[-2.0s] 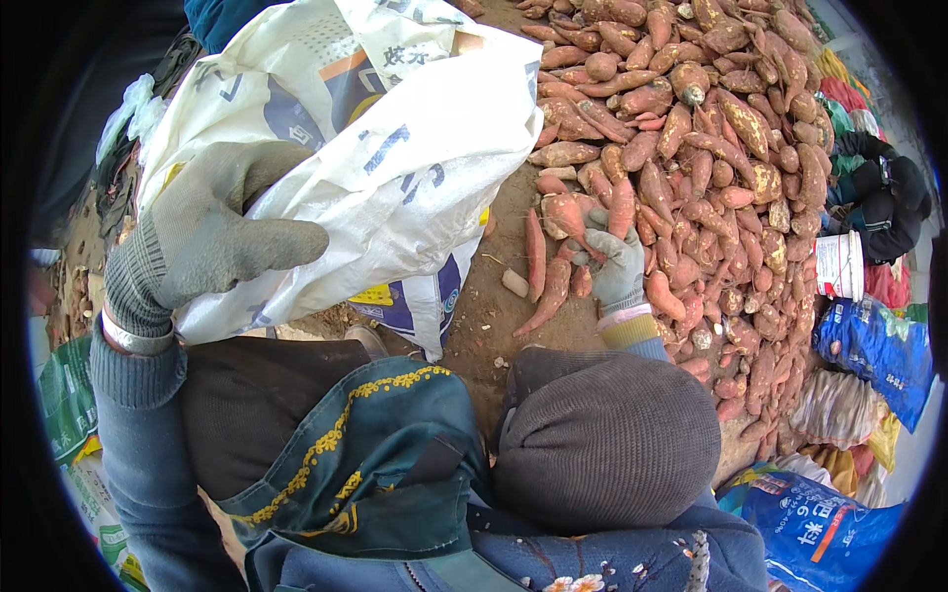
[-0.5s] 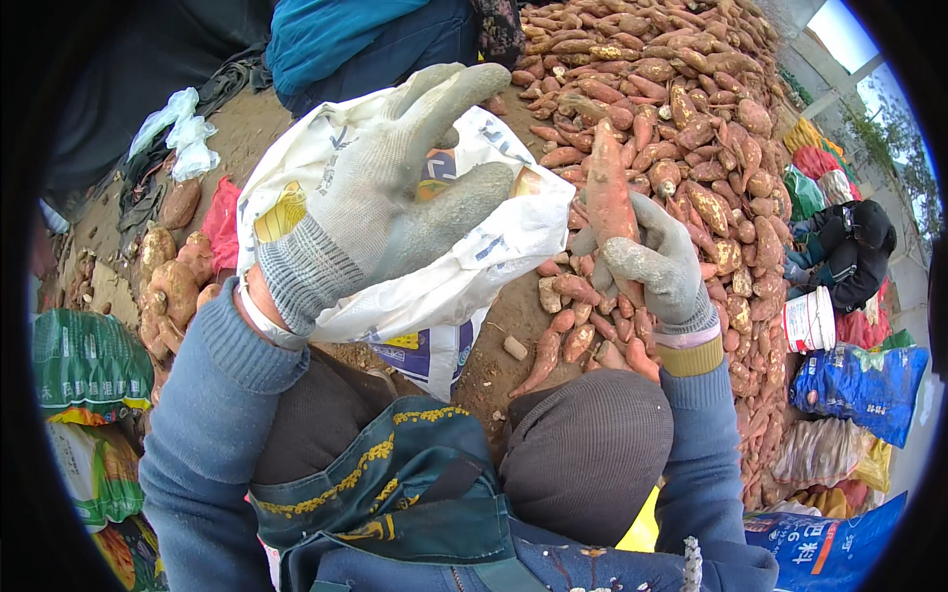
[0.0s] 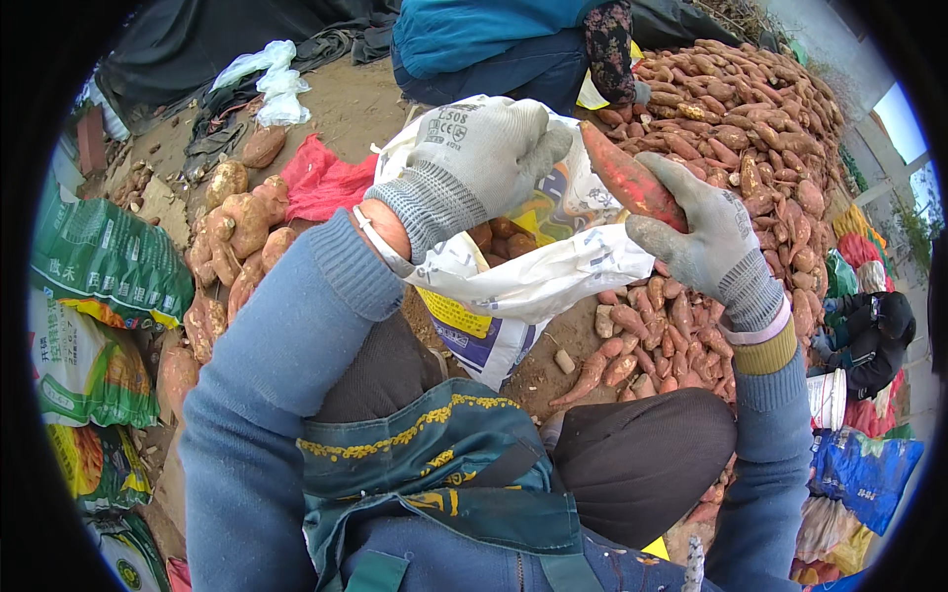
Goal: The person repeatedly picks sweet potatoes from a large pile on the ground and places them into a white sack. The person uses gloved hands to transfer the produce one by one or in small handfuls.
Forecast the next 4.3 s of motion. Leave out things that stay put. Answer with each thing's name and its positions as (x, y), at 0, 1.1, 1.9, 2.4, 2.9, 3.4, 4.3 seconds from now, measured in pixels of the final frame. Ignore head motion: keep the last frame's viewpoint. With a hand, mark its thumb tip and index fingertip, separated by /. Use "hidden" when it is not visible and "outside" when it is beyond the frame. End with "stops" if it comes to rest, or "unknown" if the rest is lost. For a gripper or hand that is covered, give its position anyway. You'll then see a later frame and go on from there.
white woven sack: (511, 252) (487, 233) (484, 232) (499, 221) (502, 213) (498, 222) (497, 225)
cigarette: hidden hidden hidden hidden (422, 430) (336, 268) hidden
left hand: (560, 145)/(528, 142) outside outside (326, 354)/(337, 267) (371, 456)/(404, 389) (316, 298)/(335, 253) (484, 388)/(616, 316)
right hand: (630, 227)/(639, 157) (569, 205)/(565, 170) (566, 212)/(559, 184) (563, 217)/(559, 192) (561, 218)/(562, 194) (563, 218)/(561, 200) (579, 213)/(579, 191)

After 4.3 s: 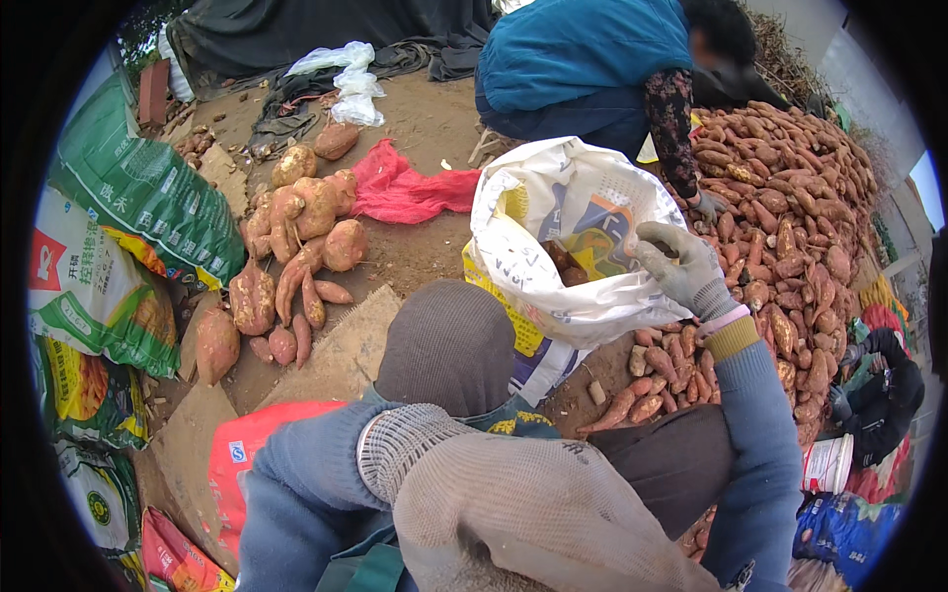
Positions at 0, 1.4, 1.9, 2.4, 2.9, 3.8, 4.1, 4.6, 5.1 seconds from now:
white woven sack: (570, 252) (582, 267) (605, 259) (595, 266) (582, 272) (587, 267) (598, 264) (611, 268) (615, 281)
small round sweet potato: hidden hidden (729, 284) (648, 194) (648, 194) (648, 194) (648, 194) hidden hidden
pair of tapered sweet potatoes: hidden (645, 279) (645, 279) (645, 279) (605, 297) hidden hidden hidden hidden
reddish oblong sweet potato: hidden (671, 296) (671, 296) (671, 296) (671, 296) (671, 296) (704, 293) (614, 281) (614, 281)
handful of long sweet potatoes: hidden hidden hidden hidden hidden hidden hidden (669, 371) (608, 413)
left hand: (662, 307)/(720, 281) (553, 326)/(550, 314) (592, 356)/(588, 320) (575, 367)/(596, 331) (578, 365)/(589, 346) (570, 378)/(582, 339) (590, 367)/(602, 335) (593, 351)/(605, 328) (589, 351)/(606, 325)
right hand: (640, 252)/(641, 233) (577, 356)/(583, 339) (724, 284)/(739, 277) (662, 235)/(670, 237) (591, 278)/(599, 279) (602, 302)/(612, 299) (706, 281)/(717, 279) (742, 261)/(766, 225) (613, 398)/(650, 382)

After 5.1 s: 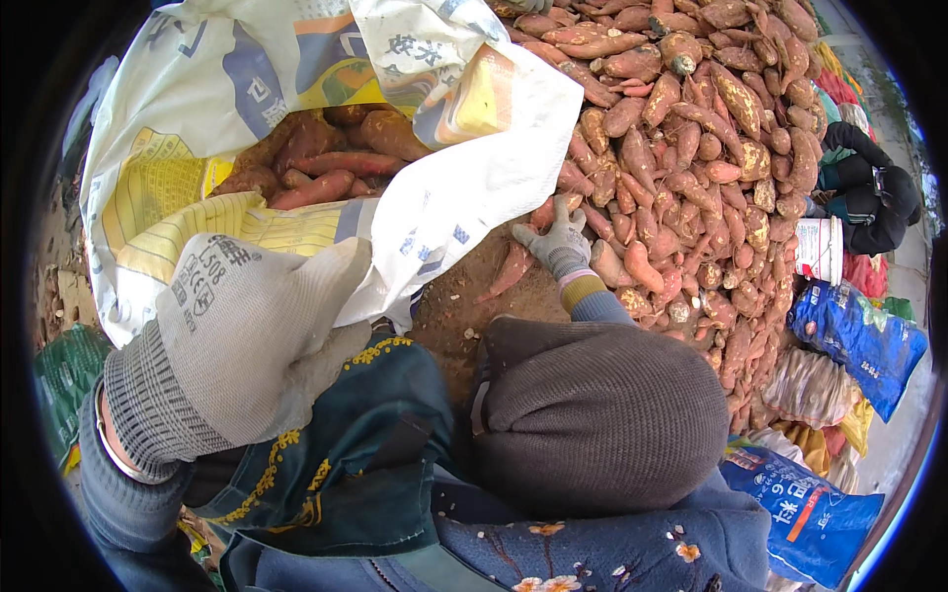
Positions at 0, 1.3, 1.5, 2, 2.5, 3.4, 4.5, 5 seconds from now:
white woven sack: (326, 163) (302, 135) (286, 134) (317, 136) (344, 140) (295, 153) (337, 157) (359, 157)
handful of long sweet potatoes: (527, 249) (699, 124) outside (348, 139) (348, 139) (348, 139) hidden hidden
handful of mottled sweet potatoes: hidden hidden hidden (608, 278) (622, 239) (636, 196) (367, 156) hidden
left hand: (333, 336)/(352, 256) (352, 324)/(360, 258) (374, 311)/(369, 260) (349, 339)/(360, 258) (320, 338)/(348, 256) (356, 320)/(360, 244) (334, 350)/(349, 280) (326, 323)/(339, 250)
right hand: (519, 239)/(563, 197) (717, 119)/(788, 96) unknown

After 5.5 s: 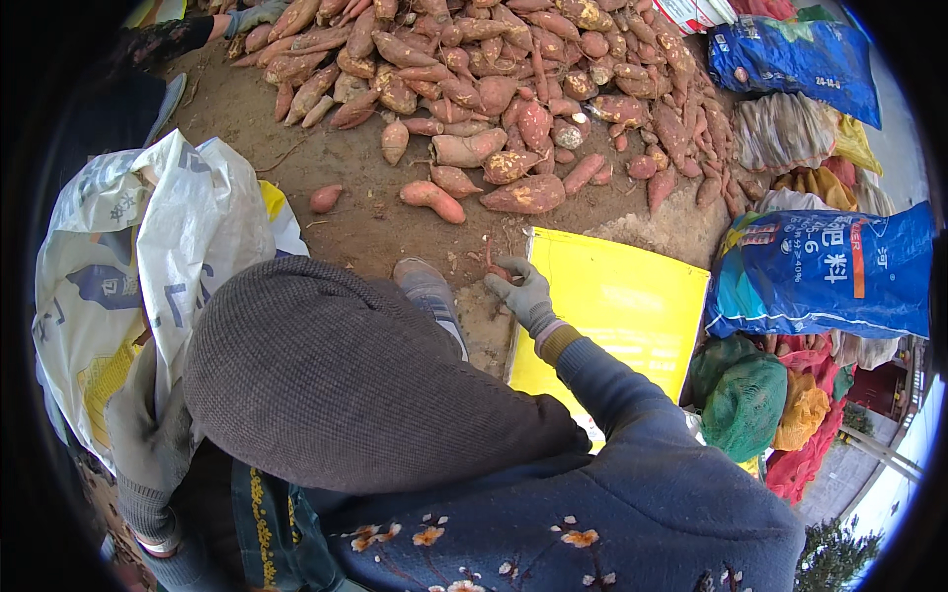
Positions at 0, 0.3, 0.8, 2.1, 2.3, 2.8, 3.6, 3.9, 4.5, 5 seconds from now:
white woven sack: (156, 281) (159, 276) (150, 280) (150, 283) (145, 289) (130, 297) (145, 290) (147, 283) (152, 284) (157, 285)
smooth orange-pink sweet potato: (432, 201) (432, 201) (432, 201) (427, 202) (454, 185) (425, 29) (161, 300) stops
tiny sweet potato with thin root: (495, 269) (588, 235) (490, 197) (357, 210) stops
large scuffed sweet potato: (524, 194) (524, 194) (524, 194) (524, 194) (524, 194) (524, 194) (524, 194) (524, 194) (521, 216) (514, 232)
left hand: (178, 385)/(152, 343) (174, 385)/(148, 343) (187, 389)/(162, 336) (191, 400)/(168, 344) (191, 389)/(170, 334) (215, 381)/(193, 327) (198, 397)/(180, 341) (193, 399)/(176, 347) (195, 396)/(167, 349) (195, 399)/(164, 349)
right hand: (486, 277)/(498, 261) (571, 237)/(587, 230) (489, 214)/(501, 186) (420, 209)/(426, 188) (402, 202)/(407, 195) (392, 29)/outside (444, 177)/(449, 128) (442, 210)/(435, 153) (502, 237)/(511, 169) (502, 253)/(511, 181)

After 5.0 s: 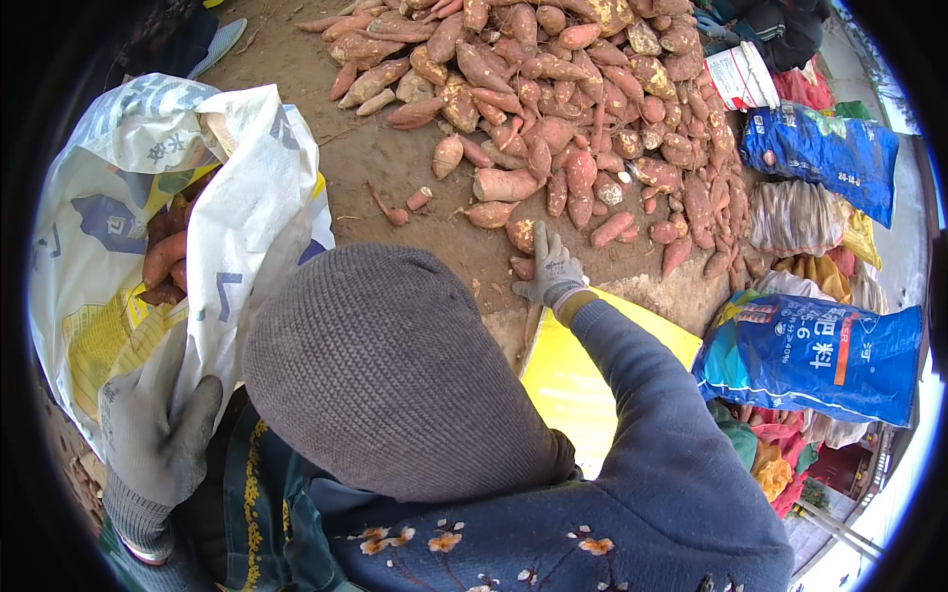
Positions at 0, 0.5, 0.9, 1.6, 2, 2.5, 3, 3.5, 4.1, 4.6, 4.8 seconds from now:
white woven sack: (178, 244) (168, 248) (152, 244) (131, 274) (128, 286) (170, 295) (170, 295) (170, 295) (156, 231) (131, 242) (138, 264)
large scuffed sweet potato: (533, 269) (535, 273) (581, 190) (247, 203) (214, 190) (243, 258) stops
pointed sweet potato with yellow patches: hidden hidden (556, 83) (254, 106) (106, 190) hidden (69, 269) (202, 279) hidden hidden hidden
thick sweet potato and round scuffed one: (510, 198) (510, 198) (510, 198) (510, 198) (510, 198) (510, 198) (510, 198) (510, 198) (484, 199) outside (103, 85)
left hand: (205, 387)/(177, 322) (204, 381)/(184, 317) (219, 375)/(206, 313) (255, 365)/(238, 341) (231, 345)/(212, 301) unknown
right hand: (520, 288)/(544, 221) (550, 237)/(547, 223) (635, 143)/(590, 120) (107, 253)/(139, 178) unknown

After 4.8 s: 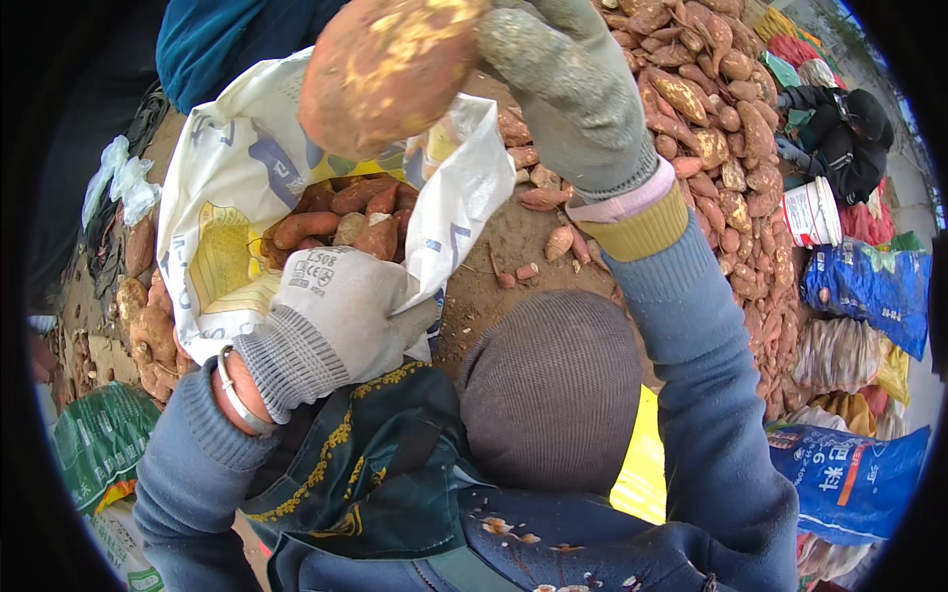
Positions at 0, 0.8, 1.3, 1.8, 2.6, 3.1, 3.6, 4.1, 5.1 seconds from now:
white woven sack: (326, 215) (367, 199) (367, 192) (368, 190) (361, 201) (362, 194) (328, 199) (332, 200) (346, 216)
thick sweet potato and round scuffed one: (393, 67) (328, 202) (328, 202) (328, 202) (328, 202) (328, 202) (328, 202) (328, 202) hidden
handful of slim red sweet potatoes: hidden (599, 229) (599, 229) (556, 268) (534, 271) (556, 278) (644, 140) (325, 242) (325, 242)
left hand: (428, 313)/(388, 321) (404, 317)/(379, 312) (403, 319)/(385, 304) (404, 326)/(389, 307) (404, 325)/(386, 311) (402, 329)/(381, 315) (435, 338)/(394, 333) (426, 335)/(378, 337) (421, 333)/(379, 333)
right hand: (530, 42)/outside (589, 278)/(614, 241) (567, 286)/(582, 265) (560, 276)/(564, 242) (522, 285)/(536, 251) (549, 288)/(556, 275) (635, 152)/(631, 109) (550, 80)/(542, 66) (434, 75)/outside

